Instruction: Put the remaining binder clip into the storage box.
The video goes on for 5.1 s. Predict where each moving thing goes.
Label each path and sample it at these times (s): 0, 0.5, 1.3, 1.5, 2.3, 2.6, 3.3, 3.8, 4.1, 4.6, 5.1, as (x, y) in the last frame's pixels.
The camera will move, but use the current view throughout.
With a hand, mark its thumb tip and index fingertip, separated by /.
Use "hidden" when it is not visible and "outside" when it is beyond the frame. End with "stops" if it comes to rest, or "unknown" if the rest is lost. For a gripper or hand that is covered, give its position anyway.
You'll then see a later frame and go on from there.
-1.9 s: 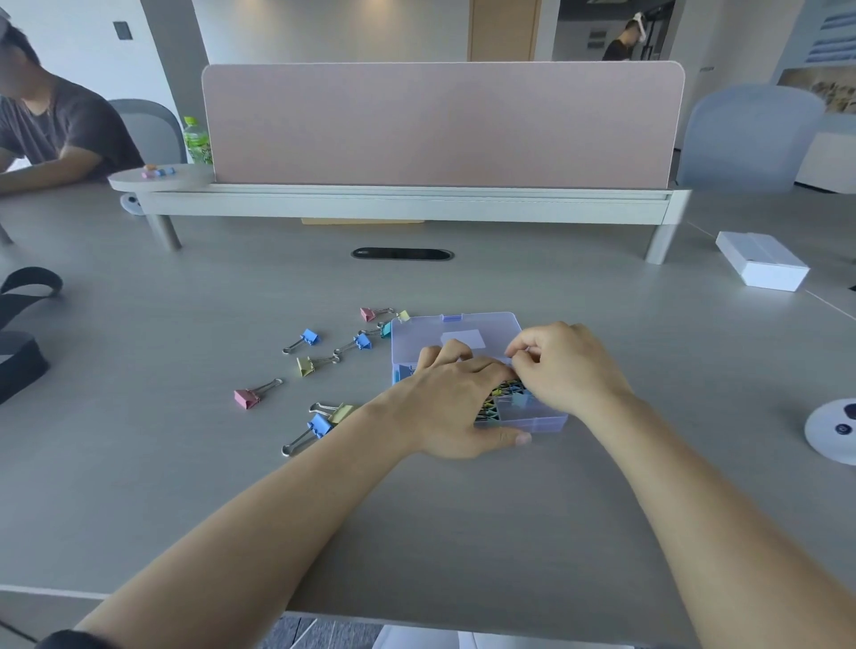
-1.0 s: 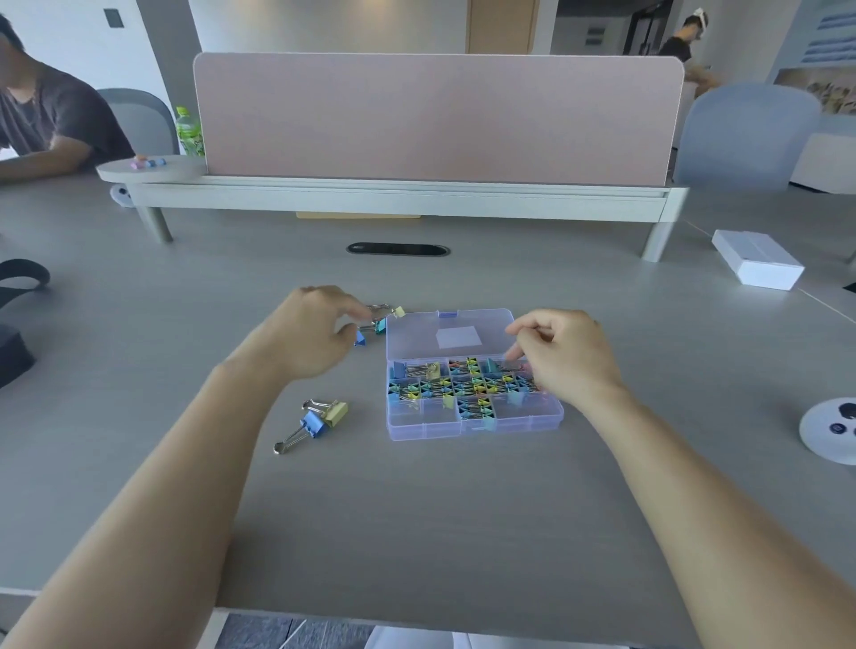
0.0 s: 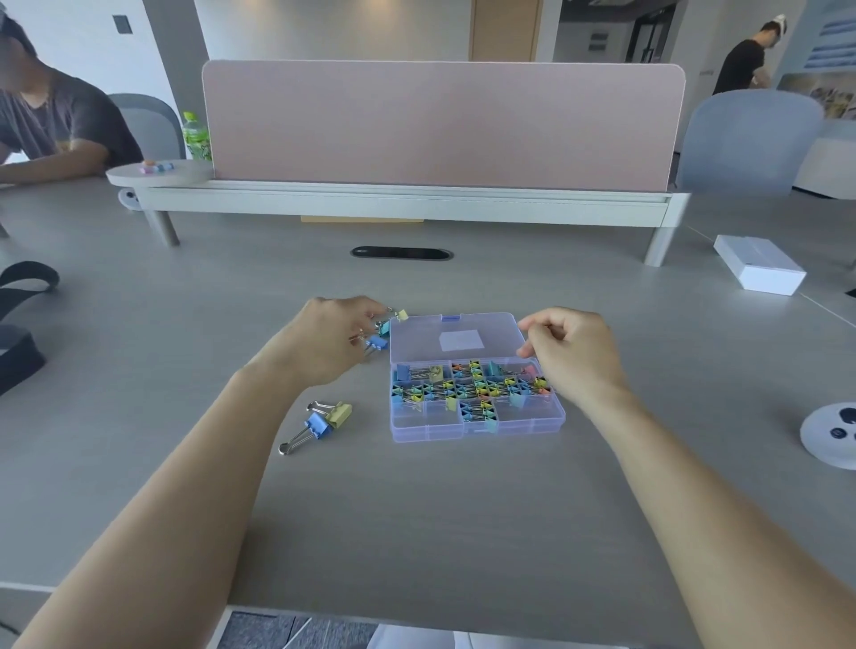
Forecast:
small yellow binder clip: hidden (472, 345) hidden hidden hidden hidden (527, 367) stops
left hand: (354, 338)/(381, 310) (460, 327)/(465, 316) (480, 367)/(493, 371) (486, 377)/(496, 383) (496, 383)/(508, 384) (494, 380)/(500, 386) (450, 333)/(460, 331) (344, 332)/(357, 338) (320, 320)/(330, 328) (351, 341)/(362, 334) (357, 357)/(371, 362)
right hand: (542, 327)/(518, 327) (481, 337)/(475, 335) (516, 372)/(522, 364) (519, 369)/(521, 362) (520, 367)/(521, 368) (519, 368)/(519, 371) (542, 338)/(528, 347) (525, 360)/(522, 365) (529, 358)/(524, 363) (529, 356)/(521, 361) (528, 352)/(522, 360)

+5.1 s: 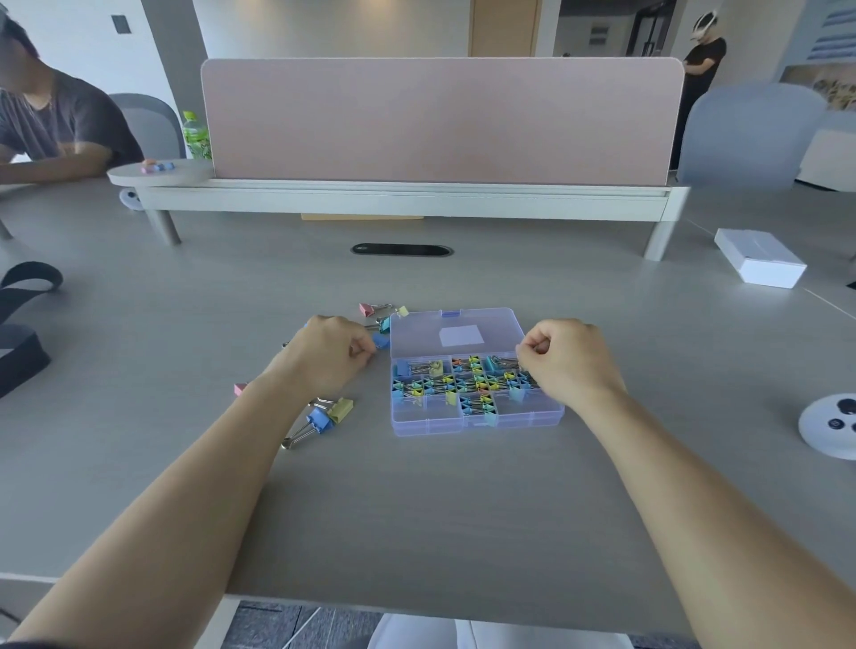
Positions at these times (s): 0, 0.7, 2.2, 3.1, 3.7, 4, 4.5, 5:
blue binder clip: (380, 341) (396, 316) hidden hidden hidden hidden hidden hidden
left hand: (358, 353)/(372, 358) (383, 327)/(386, 332) (421, 365)/(403, 375) (349, 338)/(360, 329) (333, 335)/(342, 323) (328, 331)/(337, 319) (321, 327)/(327, 316) (297, 332)/(310, 318)
right hand: (527, 346)/(522, 354) (489, 344)/(486, 350) (463, 394)/(432, 411) (445, 384)/(422, 381) (401, 381)/(390, 363) (400, 384)/(396, 361) (422, 378)/(416, 365) (419, 381)/(415, 366)

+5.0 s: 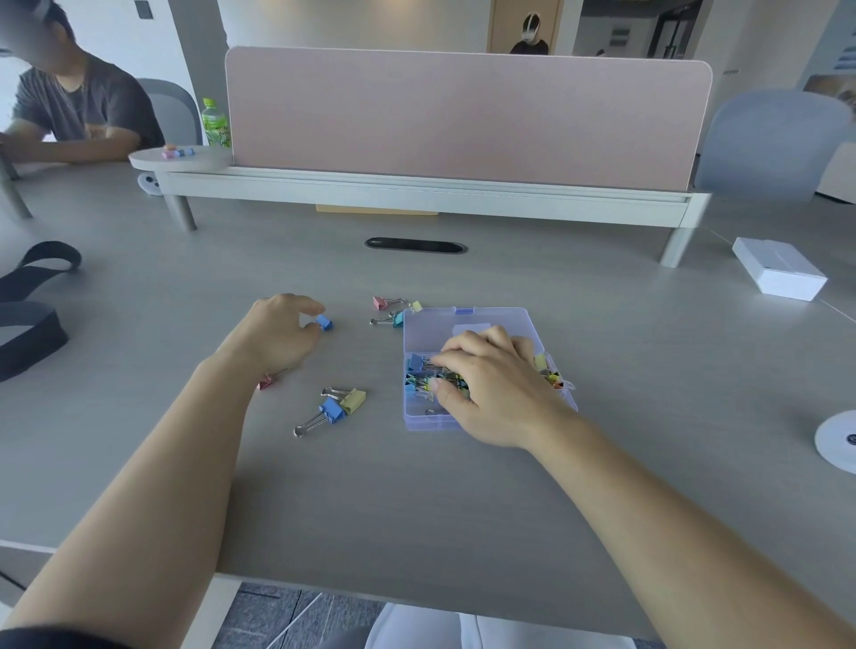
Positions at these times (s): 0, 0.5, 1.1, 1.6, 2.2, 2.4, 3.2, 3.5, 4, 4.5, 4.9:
large pink binder clip: (265, 381) (265, 381) (318, 348) hidden hidden hidden hidden (415, 408) stops
large blue binder clip: (330, 409) (330, 409) (330, 409) (330, 409) (330, 409) (330, 409) (330, 409) (330, 409) (334, 408) (439, 385) (444, 391)
left hand: (311, 322)/(324, 309) (302, 336)/(310, 299) (325, 354)/(349, 305) (430, 408)/(445, 406) (420, 409)/(443, 415) (422, 409)/(434, 421) (422, 409)/(445, 418) (373, 358)/(387, 360) (332, 420)/(360, 380) (444, 397)/(468, 348) (444, 404)/(464, 378)
right hand: (433, 376)/(428, 361) (436, 377)/(430, 365) (466, 346)/(455, 341) (490, 370)/(461, 394) (483, 381)/(457, 411) (479, 383)/(461, 410) (472, 388)/(442, 404) (478, 375)/(450, 400) (482, 360)/(456, 378) (487, 356)/(462, 363) (492, 356)/(465, 368)

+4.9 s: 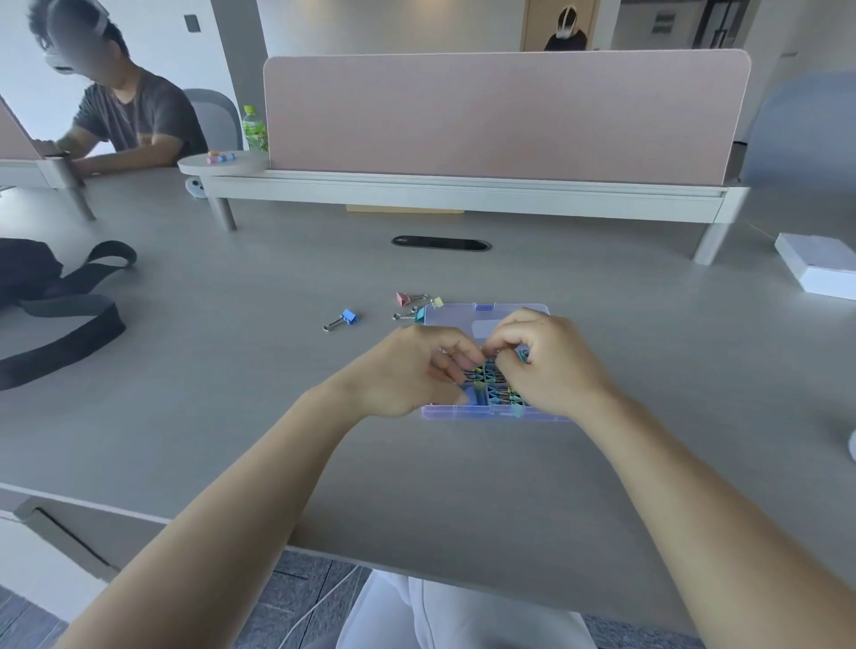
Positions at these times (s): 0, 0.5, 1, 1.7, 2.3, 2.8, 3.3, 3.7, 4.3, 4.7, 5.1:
large yellow binder clip: (375, 389) (375, 389) (375, 389) (409, 318) (445, 377) (443, 397) (439, 395) (436, 393) stops
blue binder clip: (348, 316) (348, 316) (348, 316) (348, 316) (348, 316) (348, 316) (348, 316) (348, 316) (360, 306) (367, 301) (373, 296)
left hand: (459, 395)/(479, 370) (345, 310)/(360, 296) (375, 332)/(385, 316) (426, 337)/(435, 313) (449, 394)/(462, 373) (433, 396)/(448, 391) (439, 395)/(449, 398) (441, 394)/(454, 400) (415, 324)/(413, 333) (358, 322)/(357, 318) (368, 297)/(379, 288)
right hand: (507, 350)/(480, 361) (486, 377)/(457, 399) (486, 365)/(460, 385) (496, 354)/(469, 366) (467, 380)/(482, 382) (463, 394)/(478, 396) (459, 395)/(473, 399) (459, 393)/(471, 402) (465, 378)/(477, 388) (500, 337)/(497, 348) (543, 323)/(525, 328)

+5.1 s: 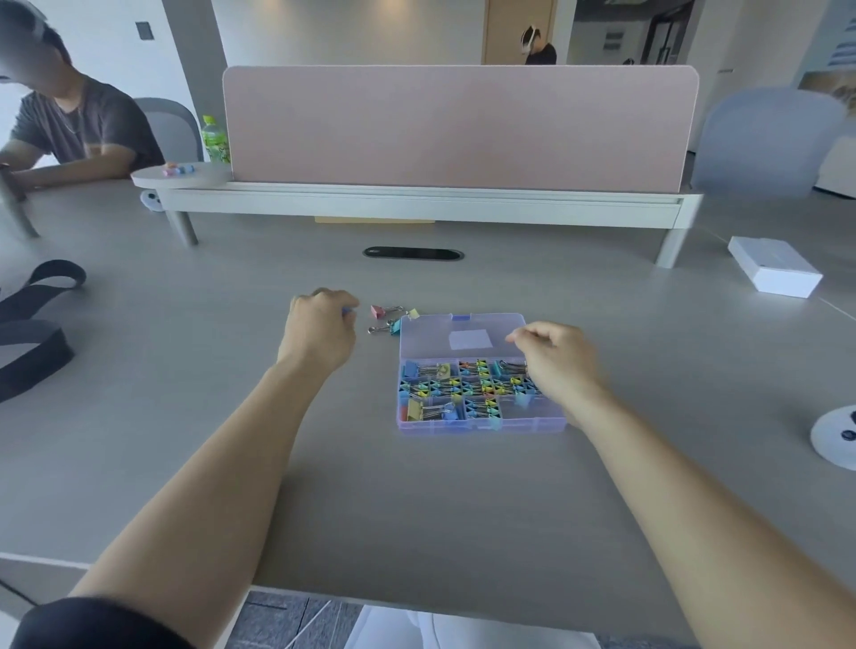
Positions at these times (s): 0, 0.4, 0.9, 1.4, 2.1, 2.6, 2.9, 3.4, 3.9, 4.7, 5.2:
blue binder clip: (346, 310) (460, 322) (489, 367) (501, 402) stops
teal binder clip: (396, 327) (396, 327) (396, 327) (396, 327) (396, 327) (396, 327) (396, 327) (388, 336) (411, 308) (542, 389) (540, 400)
left hand: (342, 312)/(353, 302) (454, 328)/(459, 321) (472, 366)/(473, 351) (415, 322)/(414, 333) (382, 322)/(385, 327) (364, 316)/(373, 313) (380, 329)/(383, 340) (377, 333)/(352, 353) (398, 310)/(393, 320) (514, 390)/(508, 394) (522, 407)/(493, 423)
right hand: (520, 332)/(503, 337) (479, 328)/(483, 322) (510, 366)/(520, 365) (524, 404)/(532, 406) (528, 403)/(502, 416) (545, 402)/(523, 406) (536, 377)/(505, 398) (554, 371)/(535, 391) (545, 359)/(525, 366) (548, 390)/(552, 386) (540, 385)/(547, 385)

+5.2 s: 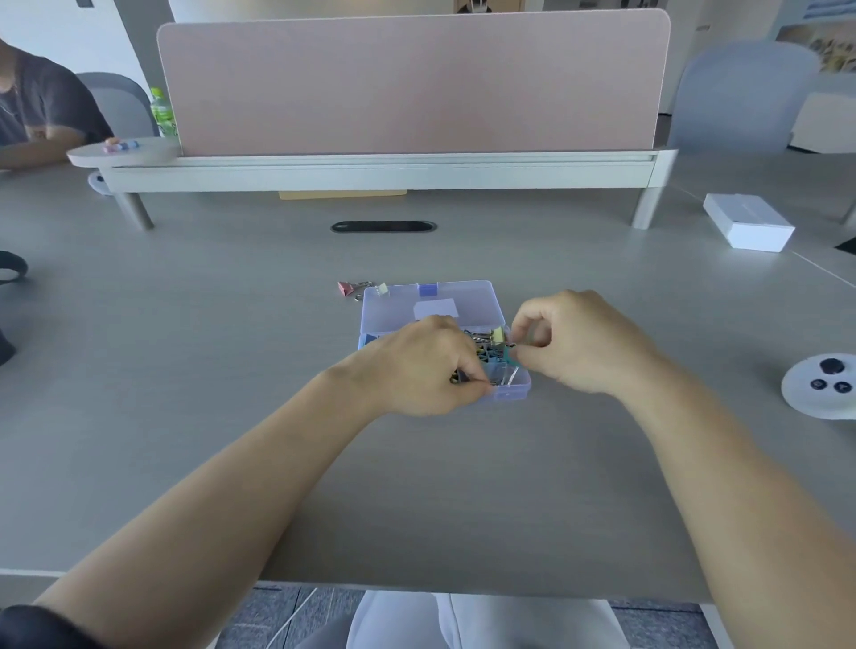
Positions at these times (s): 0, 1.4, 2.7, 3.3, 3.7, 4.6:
yellow binder clip: (381, 288) (381, 288) hidden (341, 287) (473, 292) (506, 282)
small pink binder clip: (345, 288) (345, 288) hidden hidden (433, 291) hidden
left hand: (491, 377)/(463, 395) (467, 335)/(451, 354) (355, 289)/(354, 296) (324, 290)/(326, 286) (448, 290)/(466, 286) (507, 307)/(507, 322)
right hand: (511, 352)/(517, 352) (493, 377)/(521, 369) (502, 371)/(519, 336) (507, 331)/(522, 324) (498, 297)/(494, 279) (501, 282)/(519, 268)

